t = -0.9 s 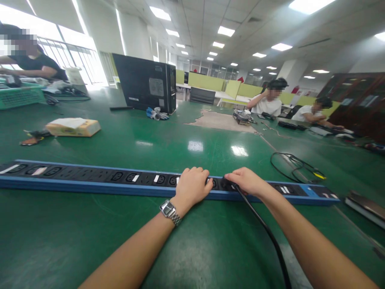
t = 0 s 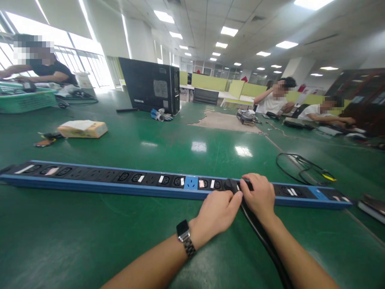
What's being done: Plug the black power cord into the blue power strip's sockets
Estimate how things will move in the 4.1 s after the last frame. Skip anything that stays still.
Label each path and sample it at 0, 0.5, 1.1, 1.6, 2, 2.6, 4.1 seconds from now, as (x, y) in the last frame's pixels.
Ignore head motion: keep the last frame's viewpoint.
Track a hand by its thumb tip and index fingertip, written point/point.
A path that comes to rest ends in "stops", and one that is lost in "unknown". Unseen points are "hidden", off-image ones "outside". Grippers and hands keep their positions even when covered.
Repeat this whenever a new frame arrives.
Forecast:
black power cord with plug: (256, 228) (240, 231) (202, 235) (204, 235) (205, 236) (202, 234) (149, 255)
left hand: (241, 193)/(238, 209) (232, 177)/(235, 187) (194, 179)/(193, 197) (196, 181)/(197, 198) (196, 181)/(197, 199) (196, 181)/(193, 200) (150, 177)/(145, 195)

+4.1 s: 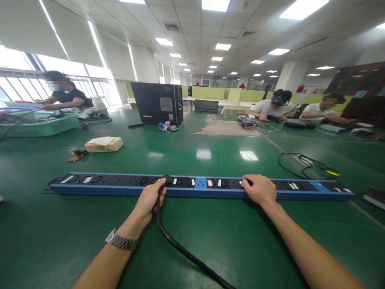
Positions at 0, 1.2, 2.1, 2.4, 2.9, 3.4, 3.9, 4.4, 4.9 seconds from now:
black power cord with plug: (171, 241) (101, 233) hidden hidden hidden (87, 241) (173, 230) (174, 238) (175, 235)
left hand: (166, 178)/(163, 192) (84, 170)/(81, 180) unknown

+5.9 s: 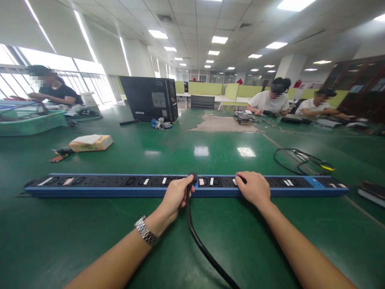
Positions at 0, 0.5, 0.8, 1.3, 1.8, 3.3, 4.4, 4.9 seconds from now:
black power cord with plug: (197, 240) (198, 237) (199, 240) (204, 228) (204, 225) (257, 219) (264, 220) (319, 219)
left hand: (195, 175)/(193, 191) (190, 175)/(187, 191) (195, 176)/(188, 192) (179, 173)/(177, 180) (179, 179)/(183, 177) (179, 179)/(183, 177) (206, 196)/(211, 183) (204, 199)/(210, 183)
right hand: (238, 177)/(236, 177) (238, 177)/(236, 177) (238, 176)/(235, 177) (220, 173)/(219, 173) (189, 167)/(190, 168) (225, 174)/(226, 179) (232, 162)/(232, 167) (271, 174)/(274, 177)

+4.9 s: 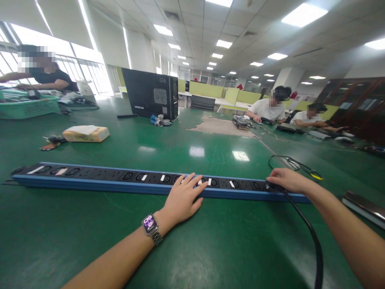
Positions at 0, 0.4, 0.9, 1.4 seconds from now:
black power cord with plug: (307, 223) (309, 224) (322, 221) (342, 230)
right hand: (267, 178)/(269, 182) (264, 180)/(267, 183) (282, 167)/(284, 170) (298, 181)/(300, 185)

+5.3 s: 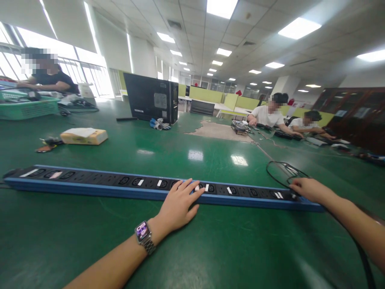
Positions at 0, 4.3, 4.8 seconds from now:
black power cord with plug: (360, 250) (277, 218) (285, 235)
right hand: (290, 184)/(295, 190) (268, 187)/(266, 186) (268, 187)/(266, 186)

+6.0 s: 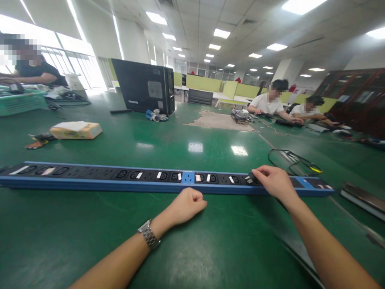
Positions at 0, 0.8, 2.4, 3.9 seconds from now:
black power cord with plug: (288, 238) (320, 217) (300, 221) (257, 221)
left hand: (206, 204)/(194, 209) (206, 207)/(194, 213) (221, 206)/(210, 219) (171, 156)/(175, 179)
right hand: (253, 171)/(254, 176) (283, 168)/(286, 173) (253, 164)/(257, 168) (354, 227)/(352, 230)

